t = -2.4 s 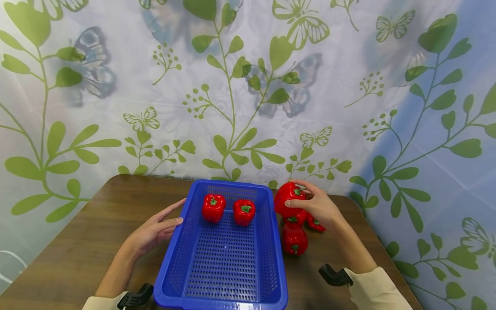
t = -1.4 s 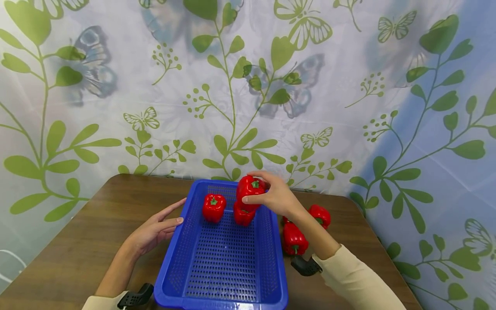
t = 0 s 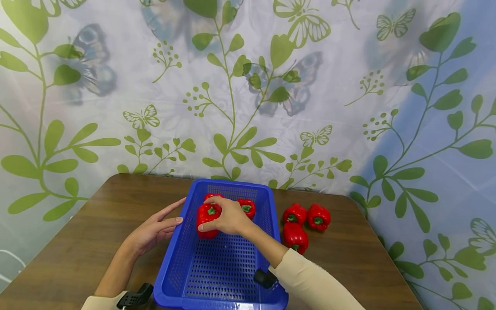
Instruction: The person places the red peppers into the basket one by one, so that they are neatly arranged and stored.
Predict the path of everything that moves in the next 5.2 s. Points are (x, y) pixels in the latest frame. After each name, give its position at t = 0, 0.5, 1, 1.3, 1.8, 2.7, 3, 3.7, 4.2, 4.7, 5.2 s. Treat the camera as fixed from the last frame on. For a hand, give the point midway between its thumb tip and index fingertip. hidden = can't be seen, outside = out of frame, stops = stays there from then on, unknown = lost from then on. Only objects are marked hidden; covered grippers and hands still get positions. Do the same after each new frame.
red bell pepper: (208, 220) (209, 226) (210, 230) stops
right hand: (205, 215) (205, 224) (206, 229) (208, 231) (209, 229) (213, 223) (218, 219) (234, 214) (256, 213) (277, 216) (290, 224)

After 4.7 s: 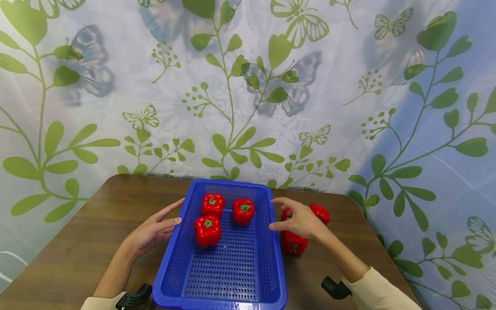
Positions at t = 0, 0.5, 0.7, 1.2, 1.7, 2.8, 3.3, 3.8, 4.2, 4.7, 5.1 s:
red bell pepper: (294, 241) (294, 241) (294, 241) (293, 239) (293, 241) (293, 241) (294, 240) (295, 236) (295, 228) (295, 219) (288, 209)
right hand: (275, 215) (288, 223) (290, 228) (292, 235) (293, 241) (296, 243) (296, 242) (296, 236) (296, 227) (296, 217) (291, 206)

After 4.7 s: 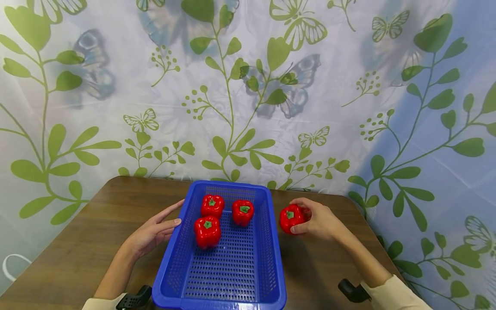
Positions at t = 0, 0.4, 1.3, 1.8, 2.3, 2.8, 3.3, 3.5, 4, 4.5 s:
red bell pepper: (292, 220) (287, 211) (271, 199) (261, 201) (246, 213) (242, 223) (243, 225) (242, 226) (241, 231) (241, 232)
right hand: (295, 217) (290, 207) (275, 194) (265, 197) (251, 213) (246, 220) (246, 223) (245, 225) (245, 231) (246, 232)

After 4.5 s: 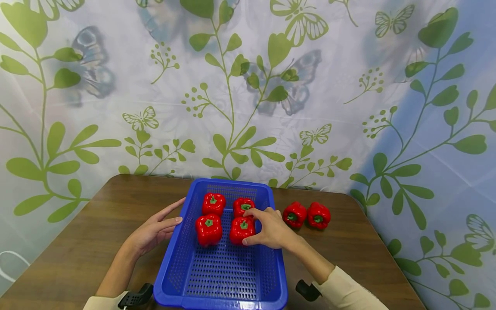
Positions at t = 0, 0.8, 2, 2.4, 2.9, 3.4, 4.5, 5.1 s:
right hand: (247, 231) (246, 229) (264, 210) (277, 205) (293, 202) (308, 204) (317, 214) (320, 218)

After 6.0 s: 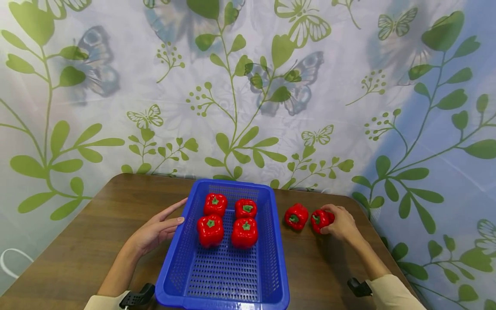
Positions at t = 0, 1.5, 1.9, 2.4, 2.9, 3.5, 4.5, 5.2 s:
red bell pepper: (322, 221) (326, 222) (325, 220) (321, 211) (309, 203) (296, 201) (258, 205) (228, 221)
right hand: (326, 221) (330, 219) (329, 216) (324, 206) (313, 199) (300, 198) (260, 204) (230, 220)

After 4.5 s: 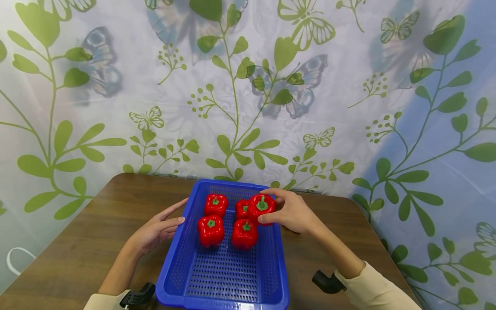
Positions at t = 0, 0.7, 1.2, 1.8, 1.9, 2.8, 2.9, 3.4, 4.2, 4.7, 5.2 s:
red bell pepper: (262, 209) (232, 226) (215, 242) (203, 251) (201, 252) (200, 262) stops
right hand: (263, 207) (232, 223) (216, 239) (203, 248) (202, 249) (203, 262) (203, 262) (206, 263) (205, 259) (215, 245) (236, 237)

